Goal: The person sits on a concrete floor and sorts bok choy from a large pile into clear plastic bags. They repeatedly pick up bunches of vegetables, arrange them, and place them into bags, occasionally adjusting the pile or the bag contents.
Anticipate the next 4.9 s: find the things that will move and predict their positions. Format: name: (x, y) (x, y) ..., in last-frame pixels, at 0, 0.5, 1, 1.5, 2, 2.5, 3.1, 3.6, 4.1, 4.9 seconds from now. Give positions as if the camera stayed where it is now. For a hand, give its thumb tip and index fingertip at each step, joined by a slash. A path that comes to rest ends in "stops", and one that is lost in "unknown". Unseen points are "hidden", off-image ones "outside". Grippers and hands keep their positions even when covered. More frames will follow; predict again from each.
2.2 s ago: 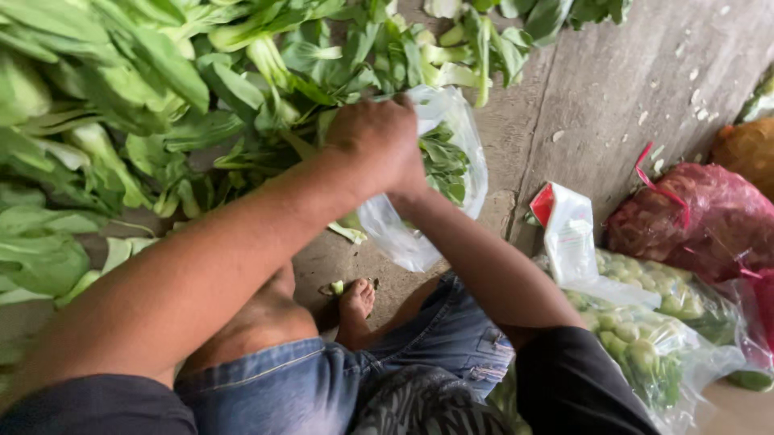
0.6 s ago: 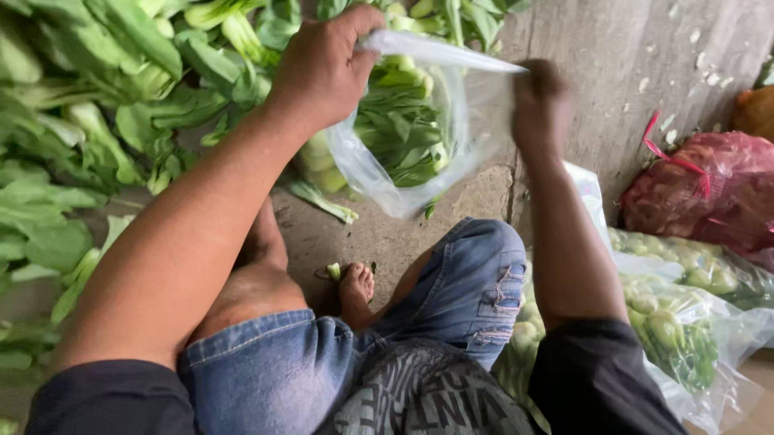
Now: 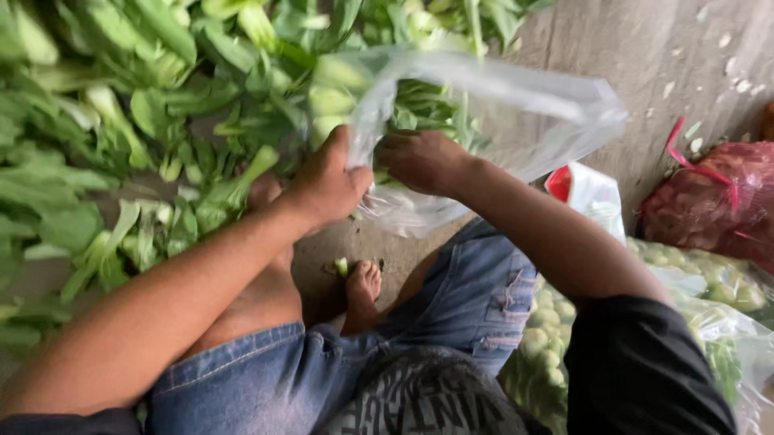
clear plastic bag of bok choy: (435, 127) (412, 126) (410, 128) (406, 132) (418, 153) (432, 137) (448, 141) (419, 135) stops
bunch of bok choy: (387, 106) (357, 120) (365, 125) (335, 130) (384, 129) (405, 137) (404, 132) (369, 132) stops
single bok choy head: hidden hidden hidden hidden hidden hidden hidden hidden outside (202, 212)
left hand: (364, 161)/(352, 125) (431, 180)/(410, 148) (436, 198)/(414, 168) (434, 198)/(416, 163) (353, 198)/(343, 151) (342, 105)/(340, 74) (372, 113)/(371, 100) (333, 238)/(311, 187) outside (189, 339)/(157, 281)
right hand: (391, 173)/(383, 166) (390, 160)/(384, 142) (428, 165)/(428, 173) (426, 168)/(406, 155) (386, 211)/(374, 191) (476, 125)/(480, 76) (300, 125)/(311, 69) (409, 142)/(409, 124) (364, 257)/(360, 242) (268, 214)/(232, 205)

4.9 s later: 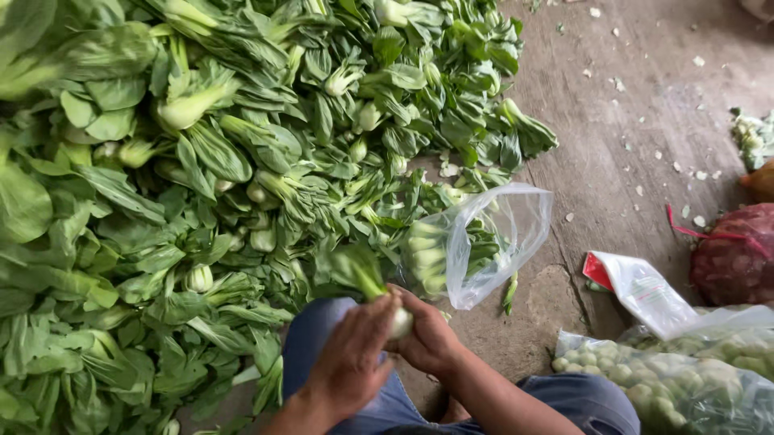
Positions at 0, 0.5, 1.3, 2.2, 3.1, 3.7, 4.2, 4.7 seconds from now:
single bok choy head: (373, 296) (407, 81) hidden hidden hidden hidden hidden hidden
bunch of bok choy: hidden hidden (322, 205) (573, 276) (481, 289) (488, 301) (474, 301) (452, 270)
left hand: (382, 353)/(380, 299) (268, 262)/(256, 248) (325, 235)/(305, 199) (382, 299)/(385, 293) (367, 277)/(377, 270) (286, 276)/(285, 267) (274, 250)/(239, 240) (270, 309)/(233, 287)
right hand: (404, 293)/(382, 296) (515, 225)/(483, 194) (435, 300)/(435, 254) (564, 287)/(577, 253) (475, 296)/(489, 246) (476, 328)/(493, 268) (462, 325)/(476, 262) (440, 302)/(456, 230)

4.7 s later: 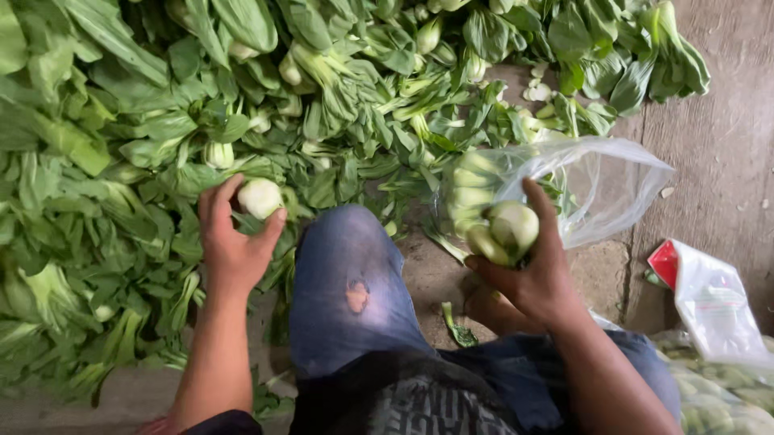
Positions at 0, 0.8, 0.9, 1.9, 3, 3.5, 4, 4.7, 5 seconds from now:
clear plastic bag of bok choy: (550, 191) (550, 191) (550, 191) (550, 191) (550, 191) (528, 181) (527, 194) (614, 170) (614, 170)
bunch of bok choy: (502, 233) (462, 225) (490, 219) (426, 212) (727, 294) (629, 212) (536, 230) (628, 231) (723, 250)
left hand: (283, 211)/(245, 178) (385, 174)/(433, 147) (362, 89)/(335, 81) (408, 220)/(377, 177) (515, 239)/(494, 157) (473, 204)/(469, 195) (483, 195)/(488, 191) (629, 242)/(591, 171) (631, 283)/(617, 186)
right hand: (473, 264)/(527, 184) (435, 249)/(489, 183) (469, 240)/(521, 184) (427, 228)/(489, 171) (758, 296)/outside (585, 225)/(631, 189) (527, 256)/(573, 188) (572, 269)/(671, 201) (694, 279)/(747, 232)

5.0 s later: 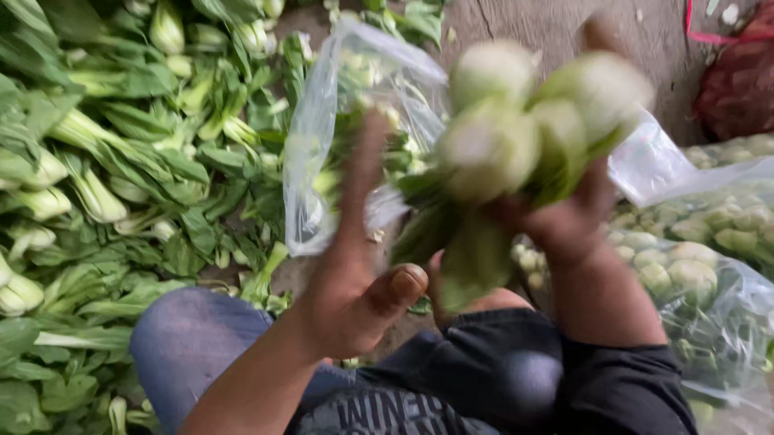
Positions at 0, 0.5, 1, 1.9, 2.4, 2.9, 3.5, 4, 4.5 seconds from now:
clear plastic bag of bok choy: (351, 133) (358, 155) (399, 134) (360, 145) (338, 158) (311, 178) (308, 182) (305, 181) (316, 175)
bunch of bok choy: (520, 139) (458, 131) (461, 313) (372, 167) (330, 185) (330, 178) (359, 167) (356, 164) (348, 173)
left hand: (395, 262)/(333, 144) (300, 227)/(296, 201) outside/(343, 9) (341, 264)/(339, 236) (330, 249)/(319, 229) (372, 226)/(351, 211) (374, 217)/(348, 200) (376, 216)/(348, 197) (385, 214)/(359, 186)
right hand: (500, 192)/(541, 99) (445, 132)/(439, 71) (450, 350)/(441, 261) (402, 210)/(390, 170) (357, 176)/(334, 172) (371, 196)/(347, 182) (394, 175)/(375, 166) (398, 184)/(384, 169) (387, 195)/(367, 181)

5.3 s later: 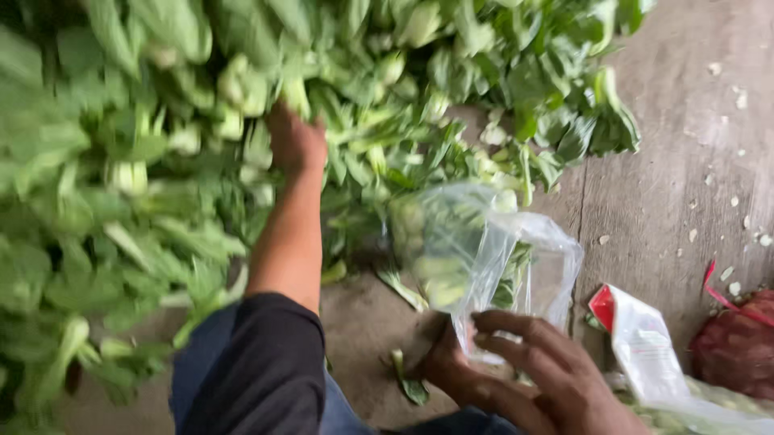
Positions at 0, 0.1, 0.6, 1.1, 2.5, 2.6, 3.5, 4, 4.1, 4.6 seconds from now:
bunch of bok choy: (294, 97) (303, 113) (386, 299) (414, 292) (357, 304) (373, 314) (443, 367) (398, 324) (406, 315) (397, 310)
left hand: (322, 114)/(272, 95) (317, 132)/(284, 107) (349, 284)/(351, 252) (269, 179)/(244, 147) (322, 282)/(353, 243) (329, 288)/(378, 254) (302, 194)/(280, 143) (330, 335)/(333, 279) (320, 313)/(321, 266) (362, 351)/(372, 270)
right hand: (484, 383)/(485, 327) (474, 375)/(472, 326) (378, 279)/(405, 233) (393, 289)/(405, 247) (323, 334)/(421, 255) (337, 339)/(432, 266) (414, 387)/(493, 307) (375, 333)/(429, 259) (380, 338)/(441, 262) (392, 318)/(481, 276)

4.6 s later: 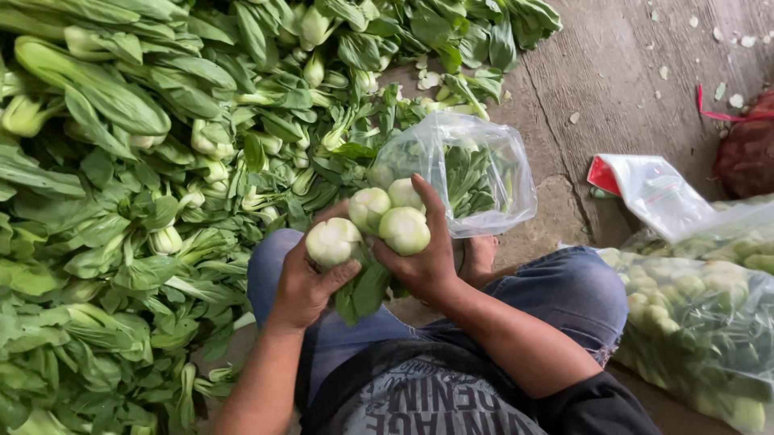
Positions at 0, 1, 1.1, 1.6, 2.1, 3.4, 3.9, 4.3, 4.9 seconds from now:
clear plastic bag of bok choy: (460, 173) (460, 173) (460, 173) (460, 173) (460, 173) (460, 173) (460, 173) (432, 190) (458, 170)
bunch of bok choy: (373, 232) (351, 228) (346, 223) (354, 221) (358, 222) (421, 222) (758, 135) (523, 117) (431, 189)
left hand: (357, 267)/(344, 214) (346, 234)/(303, 160) (341, 219)/(303, 155) (355, 206)/(325, 148) (357, 200)/(332, 146) (418, 194)/(408, 138) (450, 156)/(409, 105) (386, 166)/(377, 142) (396, 149)/(400, 154)
right hand: (376, 242)/(421, 179) (356, 289)/(397, 187) (354, 292)/(397, 187) (370, 284)/(401, 176) (362, 284)/(418, 191) (428, 311)/(496, 191) (741, 158)/(742, 96) (512, 168)/(529, 98) (435, 187)/(409, 189)

